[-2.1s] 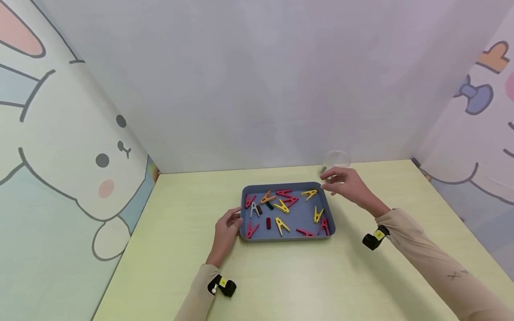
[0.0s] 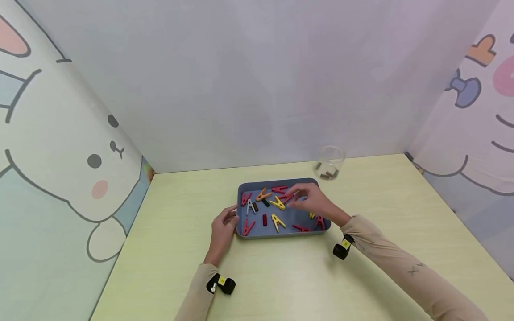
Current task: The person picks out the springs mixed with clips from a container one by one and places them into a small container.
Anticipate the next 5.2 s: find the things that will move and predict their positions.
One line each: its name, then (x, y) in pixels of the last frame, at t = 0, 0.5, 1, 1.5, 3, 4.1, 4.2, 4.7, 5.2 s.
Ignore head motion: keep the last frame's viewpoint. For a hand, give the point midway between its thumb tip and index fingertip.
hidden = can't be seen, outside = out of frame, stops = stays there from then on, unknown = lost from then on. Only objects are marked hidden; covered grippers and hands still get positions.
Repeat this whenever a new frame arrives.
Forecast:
red spring: (264, 219) (264, 219) (264, 219) (264, 219) (265, 217) (274, 208) (275, 207) (279, 203) (283, 196)
right hand: (288, 203) (281, 206) (275, 209) (270, 213) (260, 223) (272, 213) (273, 213) (278, 209) (284, 203)

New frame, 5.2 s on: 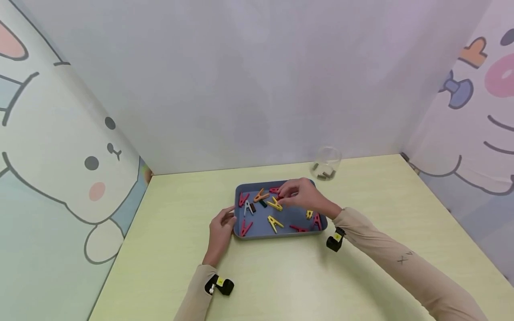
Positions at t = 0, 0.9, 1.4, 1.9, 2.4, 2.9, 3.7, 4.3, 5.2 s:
red spring: (279, 197) (290, 185) (293, 181) (299, 176) (306, 170) (313, 164) (323, 157) stops
right hand: (280, 203) (291, 191) (295, 186) (300, 182) (307, 175) (314, 169) (324, 160) (328, 155) (332, 154)

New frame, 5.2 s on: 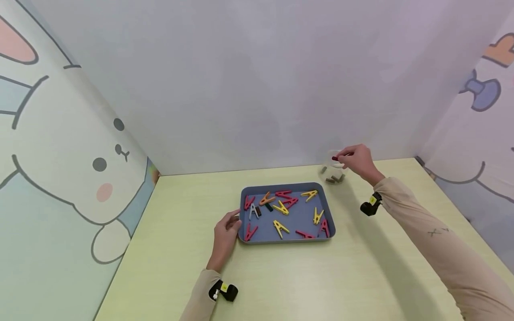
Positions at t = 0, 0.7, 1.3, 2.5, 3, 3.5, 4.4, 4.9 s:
red spring: (335, 159) (335, 177) hidden hidden hidden hidden hidden hidden
right hand: (342, 157) (338, 154) (334, 154) (323, 169) (318, 175) (311, 181) (290, 191) (281, 199)

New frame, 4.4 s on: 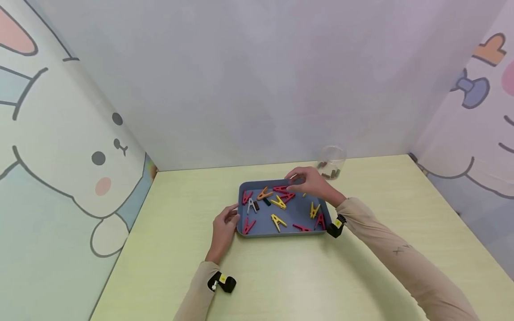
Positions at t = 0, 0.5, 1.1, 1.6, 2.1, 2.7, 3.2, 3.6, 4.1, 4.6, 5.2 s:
dark green spring: (267, 202) (267, 202) (267, 202) (267, 202) (267, 202) (267, 201) (268, 202) (268, 202) (269, 201) (272, 198) (275, 195)
right hand: (288, 185) (279, 193) (273, 199) (268, 201) (266, 202) (265, 202) (267, 204) (266, 205) (268, 205) (271, 201) (275, 198)

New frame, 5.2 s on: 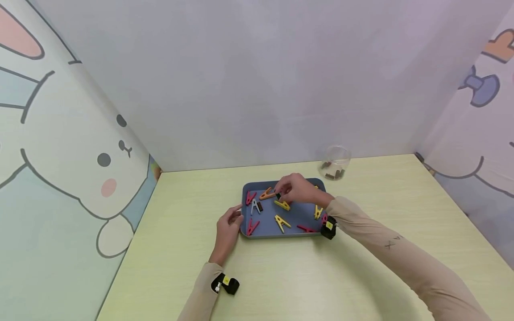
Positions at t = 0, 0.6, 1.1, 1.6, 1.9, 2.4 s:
dark green spring: (279, 196) (284, 192) (288, 189) (293, 187) (296, 184) (303, 182)
right hand: (279, 199) (284, 196) (289, 193) (294, 190) (299, 188) (305, 184)

